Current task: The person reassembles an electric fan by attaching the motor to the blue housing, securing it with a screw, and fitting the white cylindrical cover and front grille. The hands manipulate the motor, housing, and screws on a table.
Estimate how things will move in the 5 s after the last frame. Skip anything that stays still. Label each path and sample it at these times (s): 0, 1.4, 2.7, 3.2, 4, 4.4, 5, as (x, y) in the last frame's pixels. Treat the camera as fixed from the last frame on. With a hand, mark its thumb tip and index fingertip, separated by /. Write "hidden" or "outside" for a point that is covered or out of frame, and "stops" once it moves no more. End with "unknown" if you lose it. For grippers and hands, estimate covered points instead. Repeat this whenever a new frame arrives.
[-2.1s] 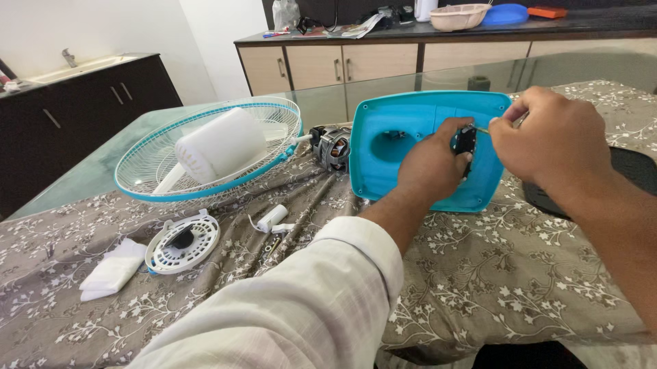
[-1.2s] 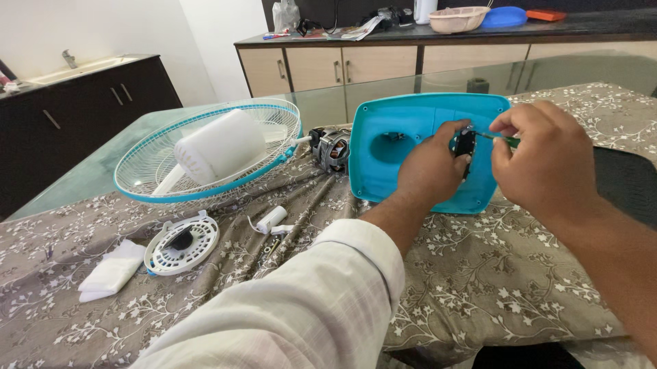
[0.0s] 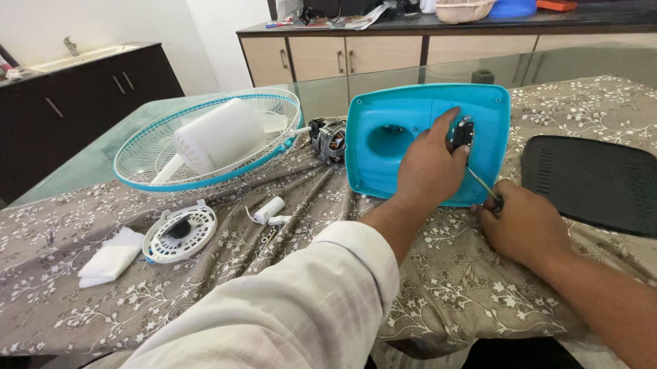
green screwdriver: (488, 190) (485, 194) (484, 196) (485, 196) (513, 177) (497, 155) (491, 143)
black push-button switch assembly: (462, 139) (465, 150) (465, 166) (465, 150) (468, 147) (466, 147) (462, 144)
left hand: (467, 148)/(456, 105) (470, 121)/(468, 118) (469, 119)/(464, 129) (469, 125)/(476, 108) (466, 126)/(477, 101) (464, 133)/(475, 103) (467, 150)/(475, 103)
right hand: (478, 210)/(494, 209) (470, 216)/(496, 221) (471, 217)/(494, 223) (470, 217)/(493, 222) (519, 180)/(506, 197) (504, 140)/(484, 145) (502, 131)/(478, 139)

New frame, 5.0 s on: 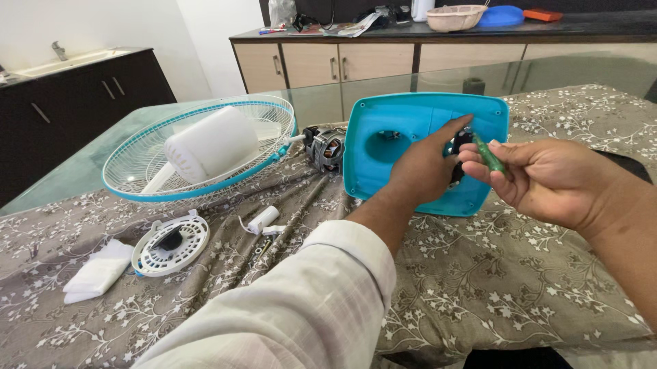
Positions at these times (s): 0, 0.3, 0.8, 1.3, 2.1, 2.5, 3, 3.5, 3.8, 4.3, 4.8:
green screwdriver: (487, 154) (487, 151) (487, 147) (491, 146) (492, 145) (482, 143) (482, 150) (488, 163) (507, 126) (477, 116) (476, 114)
left hand: (463, 159)/(471, 113) (459, 162)/(470, 113) (457, 166)/(467, 115) (456, 168)/(465, 119) (458, 164)/(469, 116) (457, 168)/(468, 120) (458, 167)/(471, 120) (456, 166)/(468, 118) (457, 166)/(466, 115) (455, 168)/(464, 117) (453, 170)/(462, 118)
right hand: (498, 142)/(473, 149) (497, 140)/(476, 142) (501, 135)/(477, 143) (502, 137)/(474, 142) (493, 128)/(476, 142) (495, 129)/(471, 136) (496, 141)/(469, 147) (496, 164)/(486, 164) (486, 150)/(496, 153) (463, 130)/(483, 134) (466, 137)/(478, 131)

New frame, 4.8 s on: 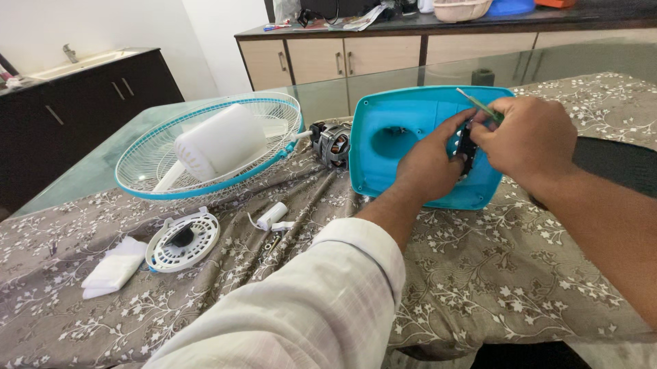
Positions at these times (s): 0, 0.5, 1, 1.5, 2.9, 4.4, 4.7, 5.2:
green screwdriver: (483, 107) (485, 109) (483, 110) (484, 115) (481, 114) (507, 170) (500, 174) (491, 177)
left hand: (460, 164)/(469, 111) (462, 164)/(471, 110) (464, 165)/(471, 110) (462, 167)/(471, 111) (464, 164)/(468, 111) (460, 166)/(450, 123) (470, 183)/(446, 145) (463, 177)/(448, 162)
right hand: (473, 131)/(486, 123) (468, 126)/(487, 131) (471, 126)/(483, 125) (469, 129)/(483, 118) (468, 124)/(485, 126) (491, 178)/(503, 172) (488, 186)/(497, 183) (478, 187)/(486, 183)

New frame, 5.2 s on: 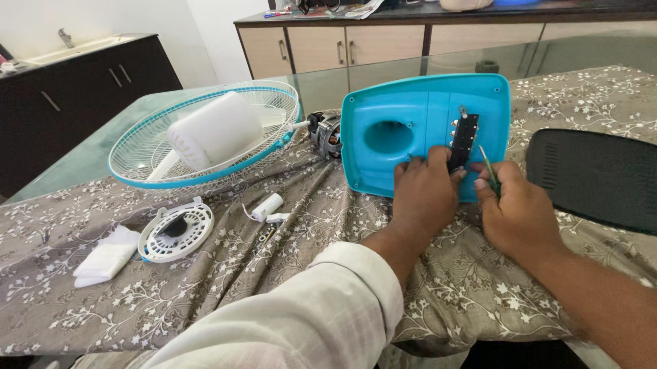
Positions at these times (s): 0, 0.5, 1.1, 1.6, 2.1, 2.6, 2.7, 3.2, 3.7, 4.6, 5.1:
green screwdriver: (490, 171) (481, 175) (510, 166) (517, 164) (506, 110) (531, 107) (523, 112) (549, 162) (554, 194) (461, 210) (460, 211)
black push-button switch assembly: (463, 141) (461, 142) (473, 144) (472, 142) (470, 145) (463, 143) (463, 145) (494, 161) (511, 194) (306, 209) (233, 208)
left hand: (462, 171)/(447, 156) (458, 177)/(448, 160) (469, 184)/(458, 162) (465, 182)/(458, 159) (465, 183)/(458, 163) (463, 176)/(451, 161) (457, 171)/(449, 160) (461, 176)/(466, 169) (467, 195)/(474, 177) (288, 216)/(283, 216) (232, 218)/(224, 223)
right hand: (477, 181)/(485, 178) (469, 184)/(479, 177) (494, 173)/(489, 180) (497, 168)/(504, 167) (490, 121)/(488, 125) (508, 113)/(506, 120) (503, 120)/(497, 127) (541, 152)/(519, 158) (545, 183)/(524, 189) (443, 223)/(451, 230) (441, 226)/(451, 233)

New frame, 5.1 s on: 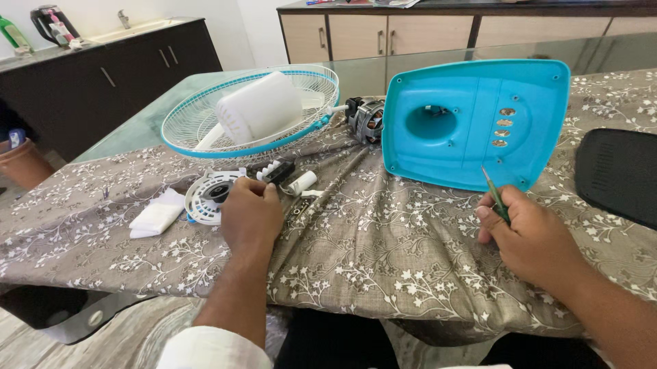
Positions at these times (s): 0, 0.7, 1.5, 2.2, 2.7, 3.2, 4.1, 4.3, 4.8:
turquoise fan base with stem: (473, 124) (473, 124) (473, 124) (473, 124) (473, 124) (473, 124) (471, 120) (479, 123) (536, 118)
green screwdriver: (496, 196) (494, 216) (489, 220) (480, 234) (401, 189) (281, 187) (286, 181) stops
left hand: (271, 186)/(263, 190) (454, 224)/(449, 208) (298, 190)/(297, 184) (440, 243)/(437, 217) (365, 201)/(364, 206) (270, 208)/(257, 198) (410, 154)/(382, 136) (413, 160)/(387, 138) (456, 169)/(434, 137)
right hand: (474, 208)/(483, 217) (472, 230)/(472, 222) (462, 222)/(482, 220) (468, 244)/(475, 233) (467, 225)/(484, 198) (483, 221)/(492, 215) (521, 167)/(542, 155) (535, 168)/(549, 155) (595, 158)/(604, 150)

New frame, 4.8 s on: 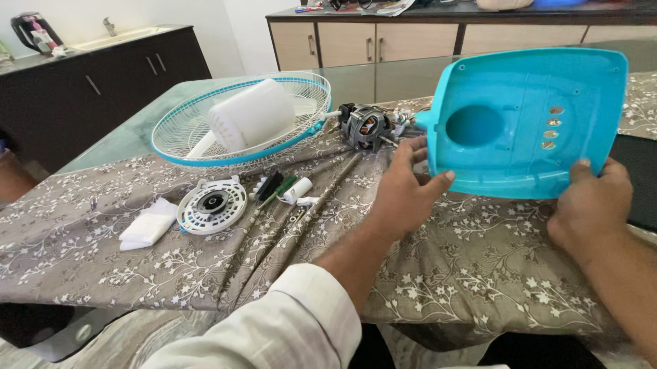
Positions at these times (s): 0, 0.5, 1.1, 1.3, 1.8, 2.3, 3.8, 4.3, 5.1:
turquoise fan base with stem: (524, 123) (554, 139) (564, 134) (566, 132) (611, 122) (617, 116) (617, 116) (636, 113) (580, 100)
left hand: (450, 174)/(427, 142) (508, 199)/(475, 162) (431, 184)/(418, 133) (422, 191)/(408, 143) (407, 181)/(391, 152) (408, 183)/(396, 157) (452, 146)/(465, 107) (457, 158)/(452, 141) (467, 172)/(465, 169)
right hand: (581, 161)/(589, 153) (567, 157)/(615, 145) (513, 190)/(534, 182) (521, 188)/(542, 184) (614, 147)/(639, 148) (516, 179)/(544, 159) (496, 169)/(518, 149) (476, 179)/(529, 124) (478, 181)/(528, 124)

